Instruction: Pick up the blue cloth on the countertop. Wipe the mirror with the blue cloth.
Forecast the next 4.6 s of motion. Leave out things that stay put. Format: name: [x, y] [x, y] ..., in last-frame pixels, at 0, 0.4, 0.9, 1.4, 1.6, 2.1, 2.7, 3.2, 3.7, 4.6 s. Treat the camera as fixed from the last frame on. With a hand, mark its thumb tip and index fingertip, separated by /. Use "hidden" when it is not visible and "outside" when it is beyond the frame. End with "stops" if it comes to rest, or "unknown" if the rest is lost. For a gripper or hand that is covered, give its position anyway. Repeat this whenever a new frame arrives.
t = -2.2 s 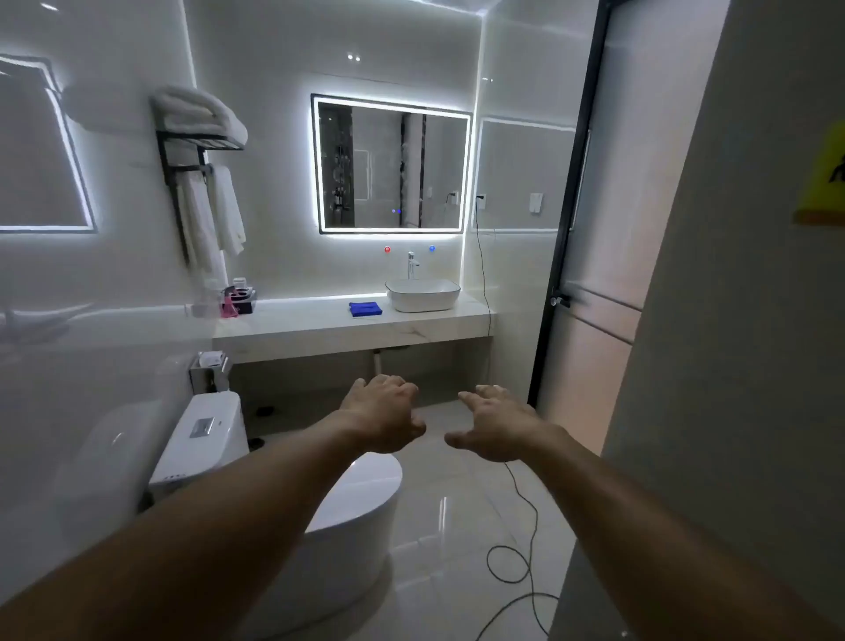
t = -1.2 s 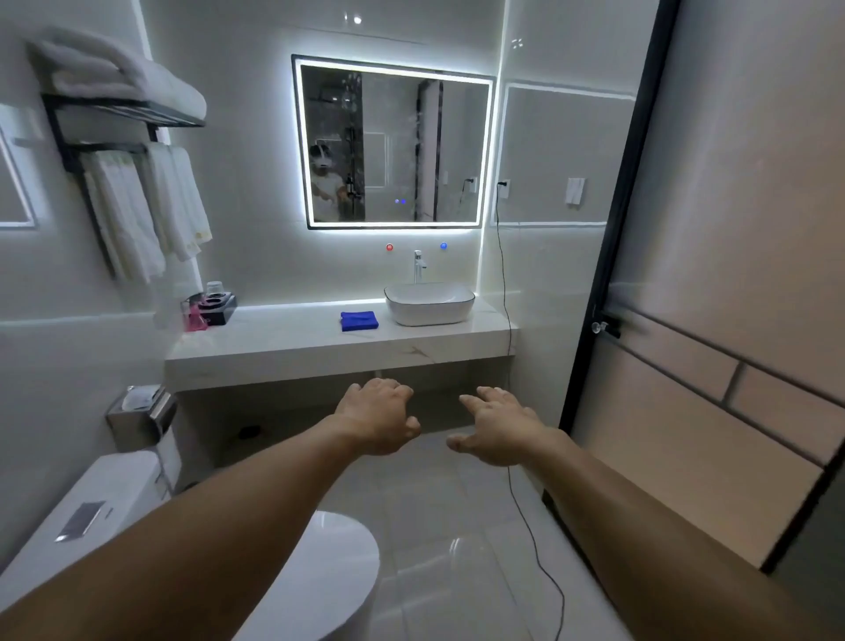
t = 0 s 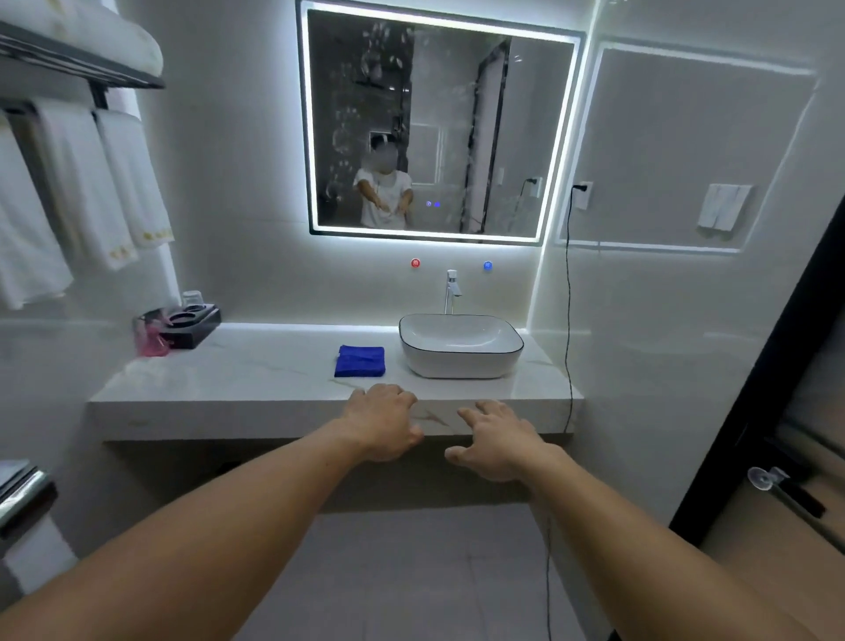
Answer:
blue folded cloth: [360, 361] [360, 361] [360, 361] [360, 361] [360, 361] [360, 361] [361, 361] [360, 352] [320, 292] [316, 200]
left hand: [422, 425]/[415, 397] [395, 352]/[390, 341] [370, 323]/[364, 318] [362, 305]/[355, 296] [355, 305]/[348, 298] [353, 316]/[352, 311] [357, 349]/[355, 349] [352, 344]/[350, 342] [316, 295]/[316, 294] [315, 195]/[312, 194]
right hand: [444, 448]/[459, 401] [416, 367]/[426, 339] [381, 331]/[387, 312] [370, 311]/[373, 298] [362, 311]/[366, 300] [357, 320]/[366, 313] [370, 349]/[372, 351] [369, 344]/[369, 346] [341, 296]/[340, 299] [343, 197]/[346, 193]

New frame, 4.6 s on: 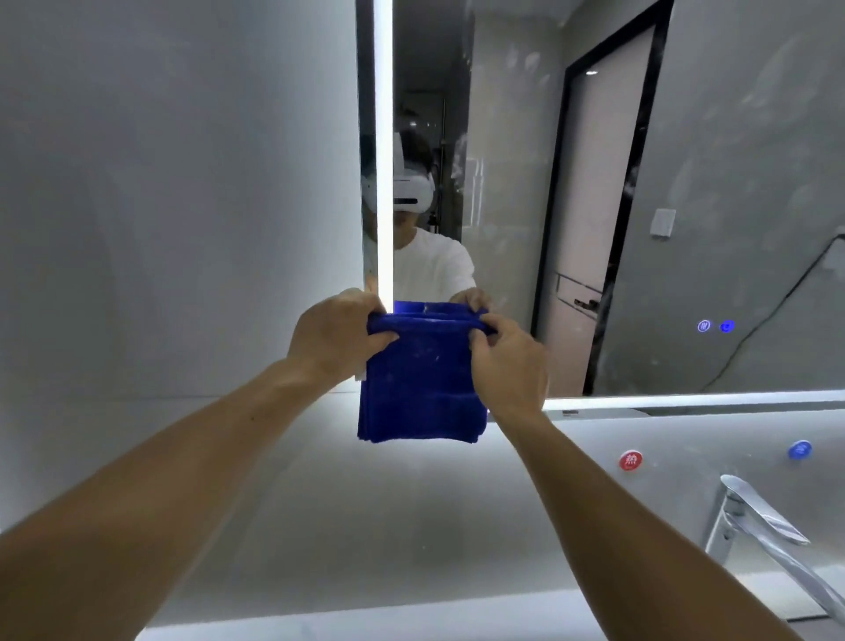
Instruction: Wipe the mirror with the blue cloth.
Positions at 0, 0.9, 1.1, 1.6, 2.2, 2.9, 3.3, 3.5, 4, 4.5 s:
blue folded cloth: [422, 378] [420, 376] [418, 373] [417, 248] [447, 382] [449, 432] [454, 292] [437, 332] [442, 237] [430, 255]
left hand: [392, 327]/[383, 323] [345, 303]/[343, 297] [342, 296]/[338, 267] [343, 259]/[327, 207] [352, 285]/[338, 229] [348, 289]/[334, 233] [360, 275]/[347, 220] [355, 280]/[341, 227] [356, 222]/[341, 162] [337, 157]/[316, 86]
right hand: [480, 327]/[481, 311] [366, 404]/[375, 349] [373, 392]/[376, 341] [366, 257]/[382, 205] [420, 413]/[404, 371] [453, 449]/[404, 428] [419, 297]/[418, 255] [394, 349]/[397, 305] [406, 247]/[402, 195] [389, 275]/[397, 233]

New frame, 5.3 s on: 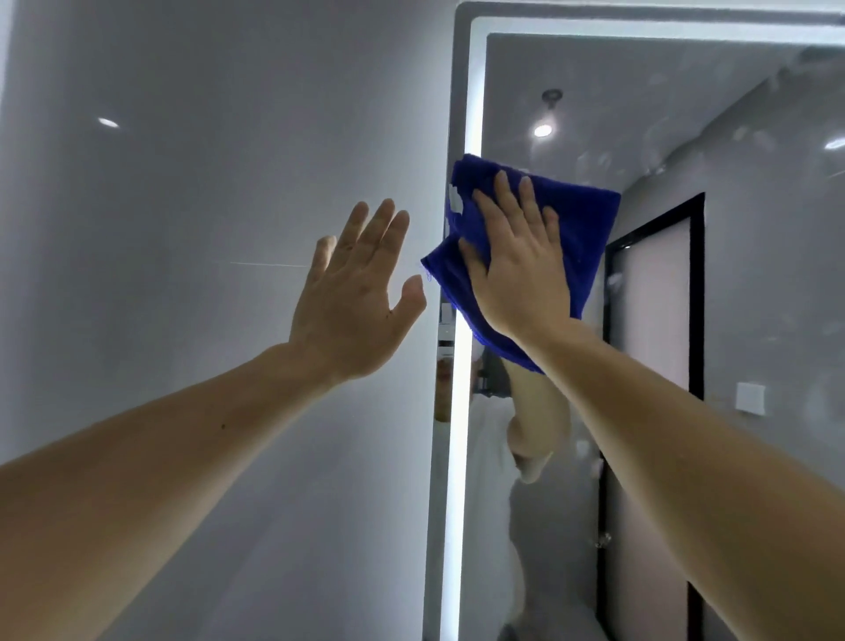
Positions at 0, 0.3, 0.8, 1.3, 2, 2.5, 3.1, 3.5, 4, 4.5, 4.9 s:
blue folded cloth: [523, 259] [512, 431] [530, 181] [524, 317] [531, 66] [519, 126] [552, 151] [548, 140] [526, 57] [517, 144] [517, 254]
left hand: [421, 270]/[403, 202] [429, 256]/[412, 186] [415, 206]/[398, 140] [430, 172]/[416, 101] [437, 89]/[424, 19] [440, 59]/outside [485, 79]/[461, 18] [466, 93]/[447, 34] [434, 107]/[420, 42] [445, 137]/[433, 75] [426, 224]/[412, 160]
right hand: [469, 237]/[479, 196] [456, 438]/[461, 379] [482, 150]/[488, 110] [475, 304]/[472, 264] [488, 22]/outside [469, 89]/[473, 54] [502, 127]/[504, 77] [504, 113]/[499, 69] [472, 33]/outside [471, 140]/[454, 92] [467, 253]/[461, 201]

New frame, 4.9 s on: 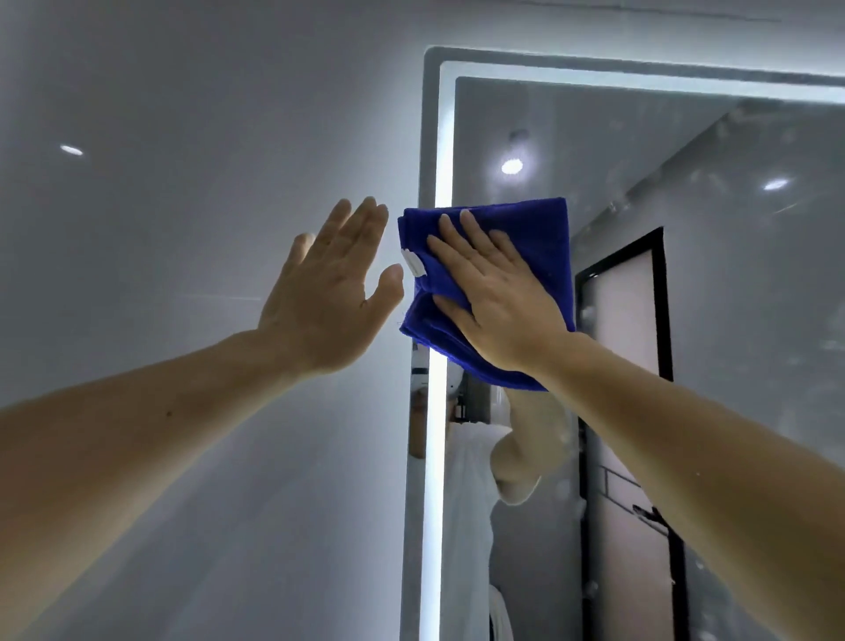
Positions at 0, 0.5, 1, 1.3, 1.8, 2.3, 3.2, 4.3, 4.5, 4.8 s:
blue folded cloth: [490, 291] [489, 450] outside outside outside outside [609, 622] [607, 486] [595, 310] [602, 298]
left hand: [395, 262]/[381, 197] [414, 411]/[402, 342] [397, 542]/[379, 463] [411, 587]/[389, 502] [447, 637]/[419, 537] [485, 580]/[455, 486] [502, 465]/[470, 380] [505, 370]/[478, 290] [502, 330]/[471, 256] [513, 285]/[480, 208]
right hand: [439, 290]/[432, 237] [432, 455]/[433, 392] outside/[414, 616] outside outside outside [554, 639]/[540, 562] [551, 483]/[535, 424] [553, 290]/[547, 244] [549, 280]/[554, 234]

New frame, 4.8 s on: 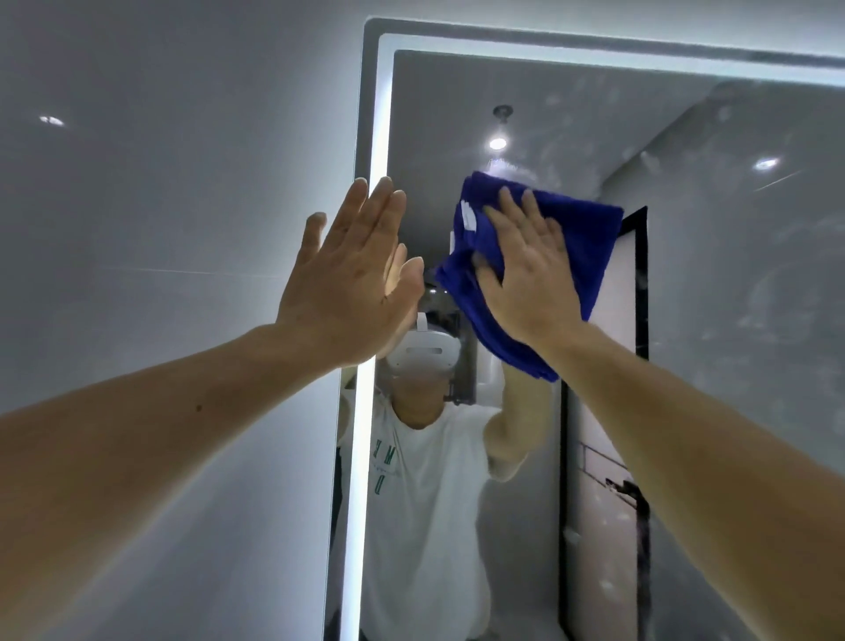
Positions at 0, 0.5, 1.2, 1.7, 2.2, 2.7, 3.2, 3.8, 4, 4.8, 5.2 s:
blue folded cloth: [528, 271] [518, 292] [524, 295] [530, 93] [516, 213] [506, 95] [513, 94] [506, 113] [503, 147] [508, 347] [511, 467]
left hand: [418, 255]/[395, 181] [433, 206]/[415, 135] [438, 142]/[419, 66] [443, 107]/[426, 28] [454, 80]/[429, 11] [445, 94]/[428, 19] [431, 88]/[416, 13] [419, 102]/[400, 30] [422, 123]/[405, 55] [440, 244]/[423, 179] [445, 346]/[430, 282]
right hand: [478, 253]/[486, 208] [470, 269]/[465, 228] [480, 279]/[473, 238] [495, 46]/[499, 10] [465, 196]/[458, 156] [472, 44]/[480, 6] [466, 49]/outside [456, 97]/[446, 43] [455, 142]/[439, 90] [458, 348]/[447, 289] [456, 471]/[453, 404]

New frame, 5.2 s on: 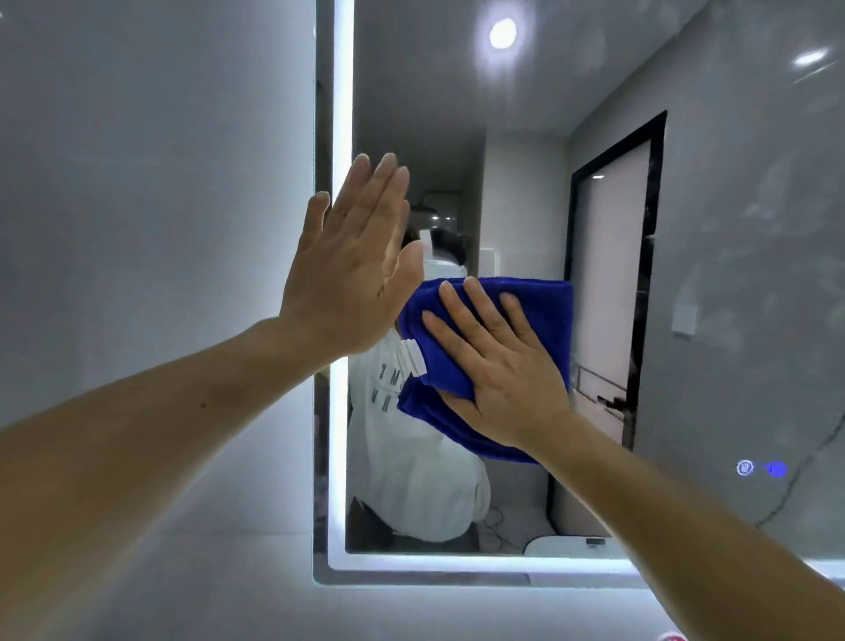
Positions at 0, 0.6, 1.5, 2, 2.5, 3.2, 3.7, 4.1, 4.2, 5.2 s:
blue folded cloth: [488, 366] [480, 554] [565, 533] [595, 482] [590, 554] [575, 470] [596, 458] [579, 478] [582, 488] [582, 332]
left hand: [417, 235]/[402, 166] [430, 347]/[409, 277] [442, 403]/[427, 337] [490, 374]/[472, 313] [489, 376]/[480, 315] [492, 339]/[475, 274] [490, 334]/[478, 264] [495, 319]/[484, 245] [490, 317]/[476, 246] [496, 164]/[489, 81]
right hand: [434, 371]/[431, 306] [439, 583]/[425, 518] [532, 556]/[520, 506] [564, 499]/[552, 451] [565, 574]/[548, 525] [516, 479]/[522, 426] [560, 466]/[546, 417] [531, 486]/[525, 435] [543, 501]/[531, 449] [540, 321]/[533, 266]

